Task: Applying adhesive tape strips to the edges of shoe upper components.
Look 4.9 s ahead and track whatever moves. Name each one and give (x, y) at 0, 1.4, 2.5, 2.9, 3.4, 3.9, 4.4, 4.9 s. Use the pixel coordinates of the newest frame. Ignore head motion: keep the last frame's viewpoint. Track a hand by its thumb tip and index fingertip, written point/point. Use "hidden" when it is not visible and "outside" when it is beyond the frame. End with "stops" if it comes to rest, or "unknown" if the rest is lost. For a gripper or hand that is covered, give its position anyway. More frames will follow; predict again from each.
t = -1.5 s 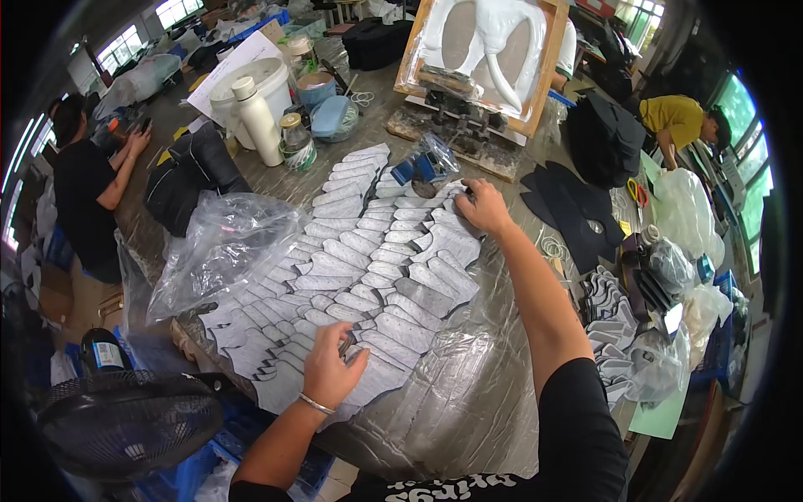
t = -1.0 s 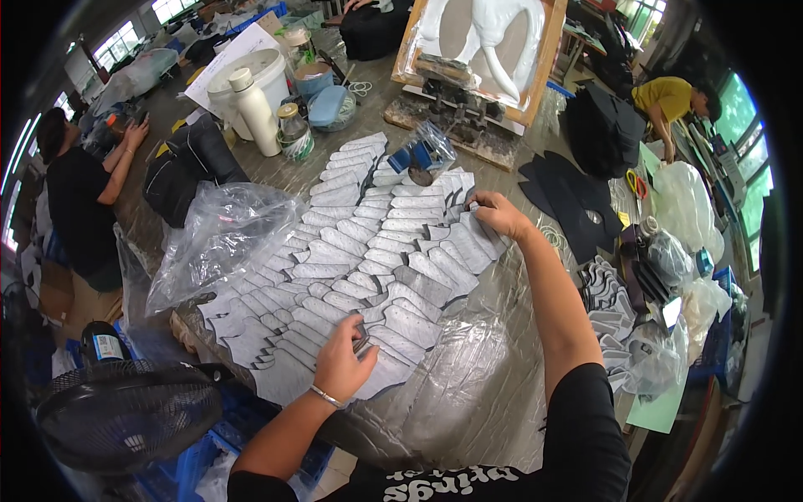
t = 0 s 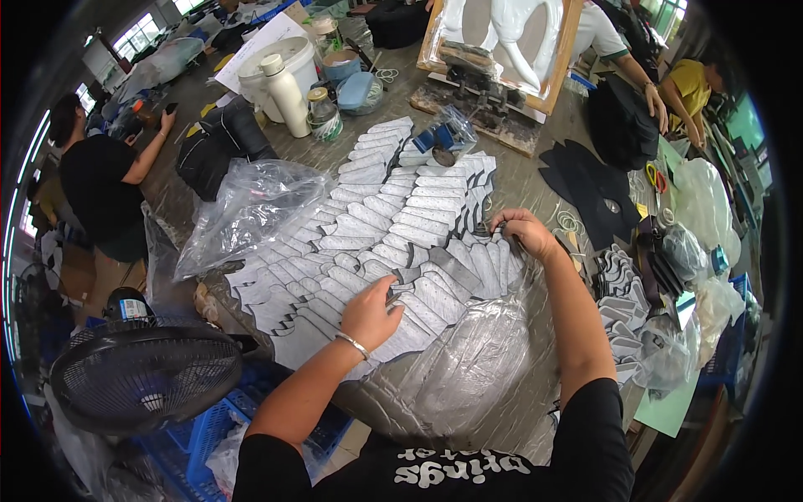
row of overlapping grey shoe upper pieces: (445, 282) (470, 347) (483, 350) (490, 364) (497, 359) stops
grey fabric shoe upper piece: hidden hidden (447, 423) (454, 431) (487, 435) (487, 437) (489, 437) (483, 451)
left hand: (399, 307)/(390, 280) (450, 376)/(447, 350) (438, 372)/(431, 345) (434, 414)/(428, 388) (449, 434)/(448, 423) (461, 464)/(470, 444) (467, 471)/(476, 451) (469, 471)/(474, 450)
right hand: (508, 234)/(491, 233) (491, 260)/(495, 252) (430, 456)/(466, 417) (458, 465)/(481, 436) (487, 469)/(495, 457) (515, 446)/(534, 430) (522, 438)/(527, 431) (510, 470)/(504, 466)

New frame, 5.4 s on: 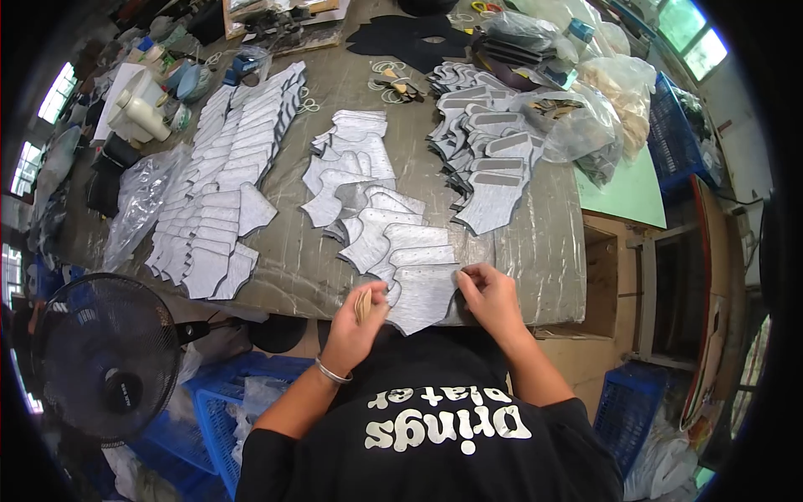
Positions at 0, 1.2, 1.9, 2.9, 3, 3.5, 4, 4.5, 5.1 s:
grey fabric shoe upper piece: (423, 296) (431, 279) (431, 279) (428, 301) (428, 300) (431, 300) (430, 301) (434, 301) (511, 215)
bundle of tan-backed adhesive strips: (364, 305) (415, 315) (423, 310) (409, 329) (409, 329) (411, 330) (411, 329) (412, 327) (385, 299)
grey adhesive tape strip: hidden (442, 297) (471, 295) (429, 283) (428, 284) (428, 281) (428, 281) (432, 279) (517, 190)
left hand: (382, 305)/(385, 290) (432, 303)/(441, 287) (446, 304)/(449, 299) (410, 321)/(412, 301) (410, 320)/(412, 300) (412, 319)/(415, 301) (404, 324)/(412, 300) (402, 327)/(413, 300) (396, 301)/(409, 287)
right hand: (461, 276)/(467, 276) (454, 296)/(445, 296) (529, 281)/(524, 282) (458, 279)/(459, 288) (454, 279)/(456, 288) (455, 278)/(457, 287) (453, 279)/(460, 284) (460, 282)/(478, 274) (527, 211)/(529, 200)

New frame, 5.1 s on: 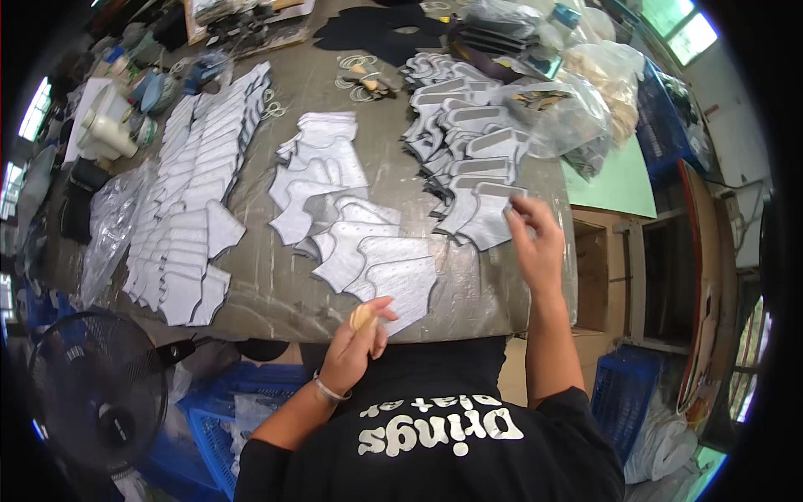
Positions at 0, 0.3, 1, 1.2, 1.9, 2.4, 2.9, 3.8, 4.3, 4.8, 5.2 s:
grey fabric shoe upper piece: (401, 286) (401, 286) (401, 286) (401, 286) (401, 286) (401, 286) (401, 286) (408, 295) (418, 306) stops
bundle of tan-backed adhesive strips: (363, 318) (381, 333) (373, 321) (379, 335) (386, 330) (386, 327) (386, 325) (412, 353) (401, 342) stops
grey adhesive tape strip: hidden hidden (400, 311) (406, 316) (412, 316) (418, 319) (419, 321) (431, 283) (418, 286) stops
tan backing paper: hidden hidden hidden hidden hidden (424, 340) (552, 279) hidden hidden hidden hidden
left hand: (374, 320)/(387, 303) (395, 313)/(403, 291) (393, 311)/(401, 296) (390, 315)/(397, 301) (404, 319)/(408, 303) (405, 321)/(417, 309) (417, 318)/(419, 311) (399, 344)/(411, 330) (393, 330)/(398, 317) (392, 327)/(403, 309) (393, 323)/(398, 307)
right hand: (511, 213)/(513, 201) (409, 313)/(405, 309) (414, 308)/(407, 309) (414, 310)/(408, 310) (421, 309)/(413, 308) (425, 314)/(420, 317) (566, 274)/(565, 277) (463, 272)/(463, 280) (448, 279)/(448, 287) (445, 279)/(444, 286) (441, 282)/(443, 287)

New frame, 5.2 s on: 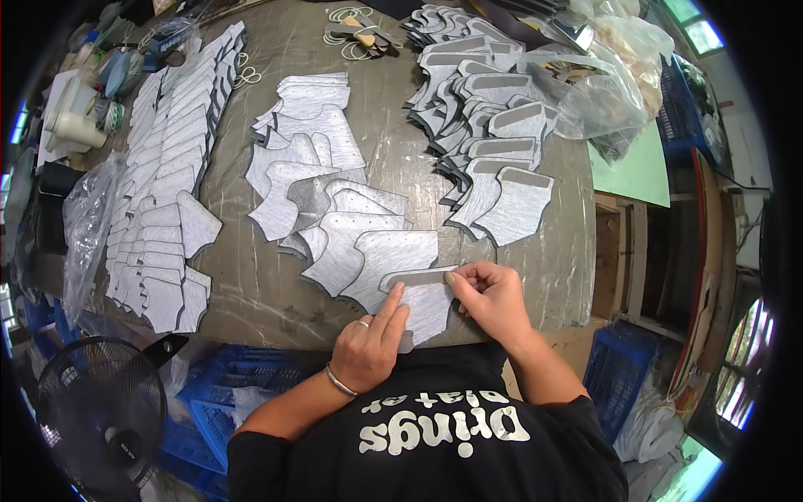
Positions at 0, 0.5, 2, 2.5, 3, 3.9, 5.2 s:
grey fabric shoe upper piece: (422, 305) (425, 304) (515, 238) stops
grey fabric shoe upper piece: (391, 254) (391, 254) (391, 254) (391, 254) (391, 254) (391, 254) (407, 303)
bundle of tan-backed adhesive strips: (405, 341) (405, 339) (390, 349) (393, 335) (383, 325) (366, 309) (394, 342)
grey adhesive tape strip: (417, 279) (417, 277) (505, 190) stops
grey adhesive tape strip: hidden hidden (413, 311) (413, 303) (417, 316) (432, 293) (406, 276)
left hand: (395, 324)/(401, 307) (383, 330)/(400, 306) (409, 326)/(413, 297) (404, 316)/(410, 291) (403, 313)/(411, 289) (396, 308)/(399, 293) (399, 329)/(391, 304)
right hand: (450, 279)/(452, 282) (457, 277)/(476, 282) (419, 308)/(414, 313) (421, 306)/(412, 303) (426, 310)/(420, 312) (468, 297)/(470, 296) (438, 275)/(440, 281)

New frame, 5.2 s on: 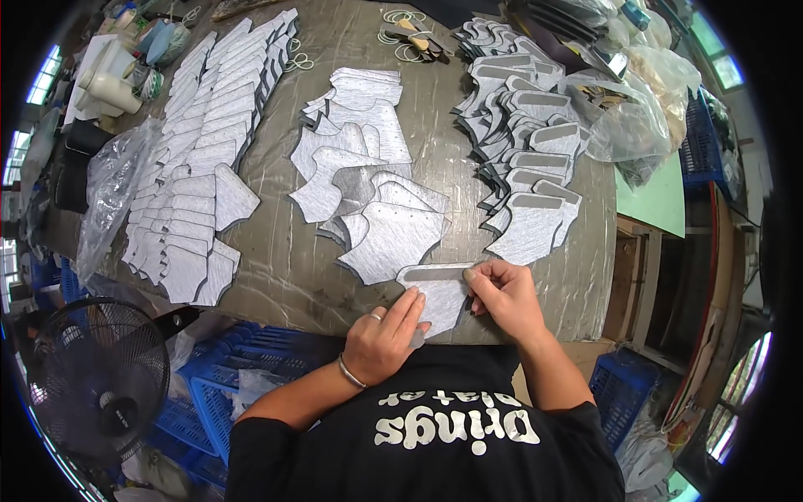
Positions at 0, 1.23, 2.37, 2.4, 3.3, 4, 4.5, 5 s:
grey fabric shoe upper piece: (437, 299) (436, 297) (528, 252) stops
grey fabric shoe upper piece: (395, 240) (395, 240) (438, 274) (439, 276) (442, 266) stops
bundle of tan-backed adhesive strips: (418, 336) (418, 330) (380, 310) (382, 310) (398, 331) (400, 333) (398, 316) (385, 300)
grey adhesive tape strip: (435, 274) (434, 271) (536, 227) stops
grey adhesive tape strip: hidden hidden hidden hidden (427, 306) (432, 299) (454, 298) (458, 293)
left hand: (423, 325)/(420, 299) (413, 325)/(415, 298) (385, 298)/(406, 279) (386, 296)/(408, 277) (416, 313)/(424, 293) (420, 309)/(428, 289) (425, 305)/(431, 299) (423, 300)/(425, 297)
right hand: (468, 275)/(467, 282) (462, 277)/(478, 262) (442, 320)/(441, 293) (443, 317)/(442, 292) (437, 308)/(428, 307) (438, 300)/(432, 300) (512, 283)/(510, 282) (529, 295)/(532, 277)

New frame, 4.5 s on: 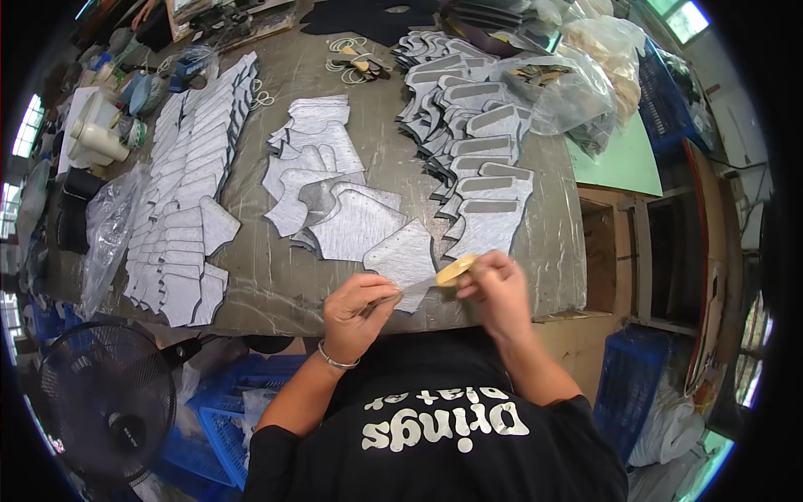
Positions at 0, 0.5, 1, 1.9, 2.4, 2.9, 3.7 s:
grey fabric shoe upper piece: (404, 257) (404, 257) (401, 261) (403, 292) (403, 293) (403, 294) (396, 300)
bundle of tan-backed adhesive strips: (369, 309) (358, 298) (401, 315) (384, 332) (387, 333) (387, 330) (381, 326)
grey adhesive tape strip: (419, 286) (425, 282) (467, 256) (404, 271) (402, 272) (401, 273) (388, 275)
left hand: (393, 296)/(397, 288) (392, 293)/(395, 291) (396, 308)/(401, 279) (387, 318)/(384, 299) stops
right hand: (475, 264)/(473, 264) (494, 273)/(495, 256) (497, 260)/(494, 268) (435, 268)/(437, 277) (434, 268)/(435, 279) (431, 271)/(436, 280) (415, 286)/(416, 272)

